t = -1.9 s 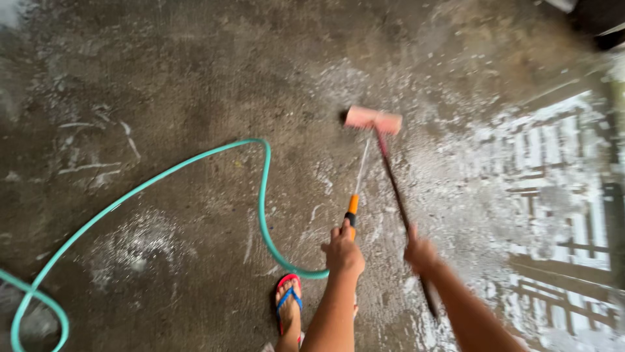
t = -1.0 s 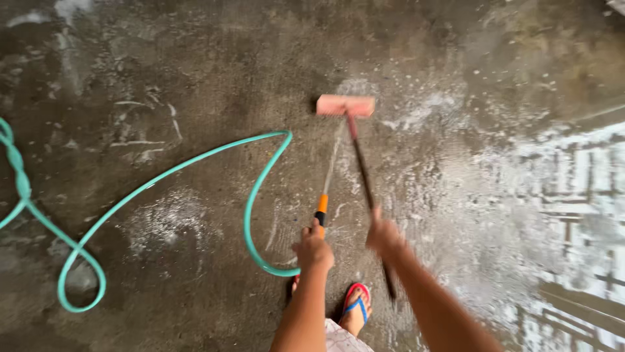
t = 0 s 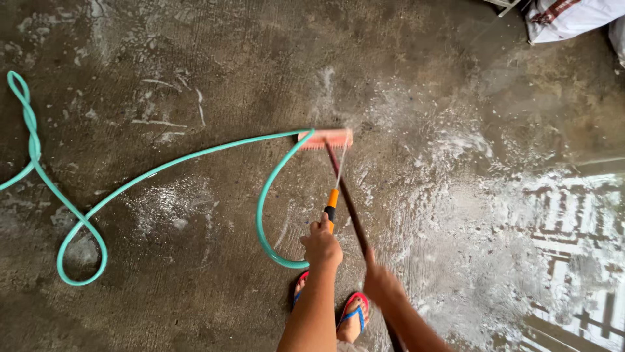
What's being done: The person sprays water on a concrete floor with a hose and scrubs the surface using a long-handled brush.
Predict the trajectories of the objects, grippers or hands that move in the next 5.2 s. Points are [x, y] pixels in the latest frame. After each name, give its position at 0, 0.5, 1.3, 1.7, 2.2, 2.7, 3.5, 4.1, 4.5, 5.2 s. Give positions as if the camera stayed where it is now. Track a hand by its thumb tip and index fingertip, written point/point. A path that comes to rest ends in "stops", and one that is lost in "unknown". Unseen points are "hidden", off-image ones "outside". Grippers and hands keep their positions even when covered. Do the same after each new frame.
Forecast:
pink long-handled scrub brush: [345, 193] [371, 209] [436, 313] [486, 292] [474, 299] [490, 300] [544, 323] [547, 289] [546, 233] [508, 224]
green garden hose with orange nozzle: [331, 206] [333, 219] [407, 301] [426, 331] [445, 315] [487, 287] [530, 297] [563, 305] [525, 276] [455, 208]
left hand: [327, 241]/[322, 214] [329, 250]/[332, 226] [400, 337]/[403, 304] outside/[419, 337] [434, 351]/[437, 322] [478, 320]/[479, 292] [525, 326]/[521, 303] [555, 338]/[549, 308] [524, 311]/[517, 283] [452, 251]/[439, 223]
right hand: [371, 273]/[375, 248] [400, 315]/[404, 286] outside outside/[486, 342] outside outside outside outside/[567, 349] [551, 286]/[550, 277] [526, 267]/[521, 262]

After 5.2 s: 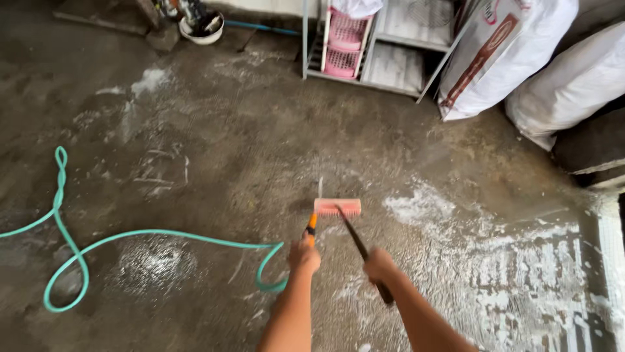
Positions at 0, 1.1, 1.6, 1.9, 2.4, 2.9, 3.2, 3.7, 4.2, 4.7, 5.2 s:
pink long-handled scrub brush: [354, 238] [300, 154] [284, 107] [257, 88] [229, 62] [241, 45] [243, 43] [214, 25] [177, 30] [193, 57] [206, 59]
green garden hose with orange nozzle: [311, 225] [242, 144] [234, 110] [216, 91] [169, 60] [190, 39] [191, 37] [146, 15] [97, 12] [137, 32] [165, 28]
left hand: [309, 255]/[303, 237] [236, 149]/[236, 157] [230, 118]/[229, 120] [213, 99]/[212, 102] [170, 68]/[166, 68] [187, 47]/[185, 47] [188, 47]/[184, 41] [145, 23]/[141, 21] [94, 25]/[91, 18] [129, 37]/[132, 36] [153, 35]/[160, 31]
right hand: [367, 268]/[368, 267] [313, 168]/[313, 169] [295, 124]/[296, 126] [270, 104]/[271, 106] [241, 77]/[242, 79] [252, 61]/[253, 64] [254, 56]/[255, 58] [224, 38]/[225, 41] [182, 43]/[184, 45] [193, 70]/[197, 71] [200, 72]/[206, 73]

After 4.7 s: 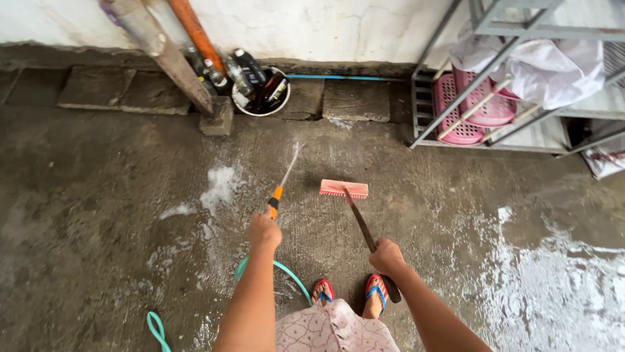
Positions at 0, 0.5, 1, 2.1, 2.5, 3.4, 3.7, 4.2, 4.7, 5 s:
pink long-handled scrub brush: [360, 221] [384, 224] [387, 220] [377, 227] [400, 211] [415, 160] [415, 178] [410, 172] [396, 159] [381, 175]
green garden hose with orange nozzle: [274, 200] [320, 193] [331, 191] [353, 209] [363, 195] [385, 192] [381, 184] [384, 183] [356, 185] [348, 185]
left hand: [270, 217]/[267, 207] [310, 214]/[312, 196] [319, 212]/[322, 195] [343, 226]/[347, 214] [358, 209]/[359, 199] [382, 208]/[380, 200] [381, 200]/[378, 192] [382, 195]/[379, 197] [358, 202]/[353, 192] [348, 204]/[343, 190]
right hand: [376, 252]/[376, 246] [394, 258]/[393, 251] [395, 254]/[394, 248] [399, 282]/[397, 271] [429, 270]/[429, 253] [429, 198]/[432, 191] [441, 226]/[440, 210] [427, 216]/[429, 203] [414, 203]/[417, 192] [403, 222]/[403, 209]

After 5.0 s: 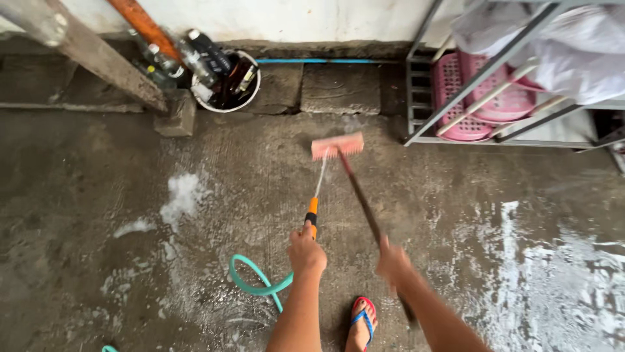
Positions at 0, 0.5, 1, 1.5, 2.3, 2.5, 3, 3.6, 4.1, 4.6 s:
pink long-handled scrub brush: [359, 194] [339, 211] [363, 209] [381, 181] [371, 189] [364, 163] [314, 166] [350, 247] [356, 271] [385, 281]
green garden hose with orange nozzle: [311, 214] [289, 220] [289, 214] [336, 188] [292, 181] [287, 181] [263, 210] [287, 267] [297, 270] [329, 267]
left hand: [311, 241]/[306, 221] [289, 245]/[285, 226] [289, 229]/[288, 222] [332, 208]/[329, 192] [294, 205]/[286, 187] [286, 204]/[280, 190] [263, 237]/[259, 217] [283, 296]/[282, 276] [296, 298]/[293, 276] [326, 294]/[326, 273]
right hand: [386, 257]/[386, 237] [374, 280]/[374, 254] [403, 281]/[400, 257] [412, 258]/[413, 238] [389, 255]/[399, 232] [375, 230]/[384, 205] [340, 215]/[342, 206] [379, 331]/[381, 302] outside/[396, 327] outside/[428, 351]

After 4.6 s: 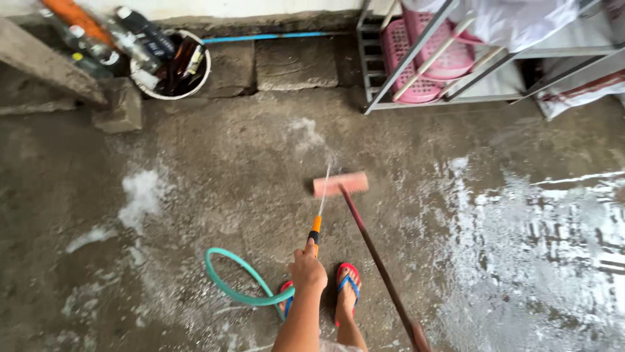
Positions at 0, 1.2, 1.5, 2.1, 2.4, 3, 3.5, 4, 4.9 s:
pink long-handled scrub brush: [367, 240] [419, 229] [435, 183] [455, 198] [450, 208] [461, 197] [480, 259] [485, 253] [488, 193]
green garden hose with orange nozzle: [314, 233] [383, 210] [387, 207] [394, 215] [398, 220] [405, 230] [420, 234] [453, 223] [450, 208]
left hand: [315, 258]/[311, 239] [378, 232]/[377, 216] [379, 228]/[377, 212] [387, 237]/[387, 220] [390, 240]/[391, 223] [394, 245]/[396, 231] [403, 258]/[410, 236] [441, 244]/[441, 224] [451, 235]/[442, 213]
right hand: [408, 318]/[414, 294] [452, 305]/[451, 288] [454, 258]/[453, 243] [468, 265]/[478, 249] [457, 287]/[458, 272] [464, 268]/[467, 261] [480, 334]/[487, 322] [498, 335]/[503, 315] [527, 270]/[523, 253]

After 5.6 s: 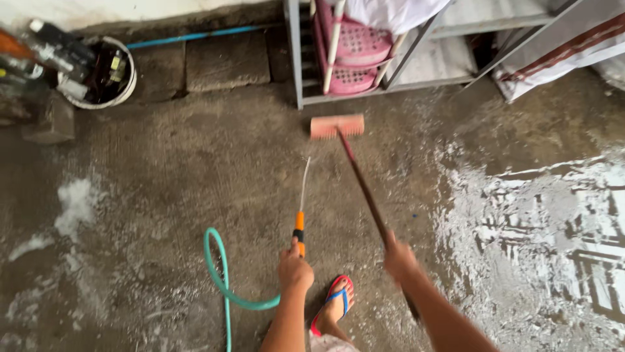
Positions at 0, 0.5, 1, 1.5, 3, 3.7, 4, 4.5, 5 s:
pink long-handled scrub brush: [360, 180] [331, 249] [248, 322] outside [99, 294] outside outside outside outside
green garden hose with orange nozzle: [299, 231] [295, 263] outside outside outside outside outside outside outside
left hand: [300, 261]/[293, 236] [289, 292]/[287, 267] outside outside outside outside outside outside outside
right hand: [392, 252]/[391, 233] [357, 350]/[364, 317] outside outside [172, 333]/[168, 317] [28, 314]/[27, 296] outside outside outside

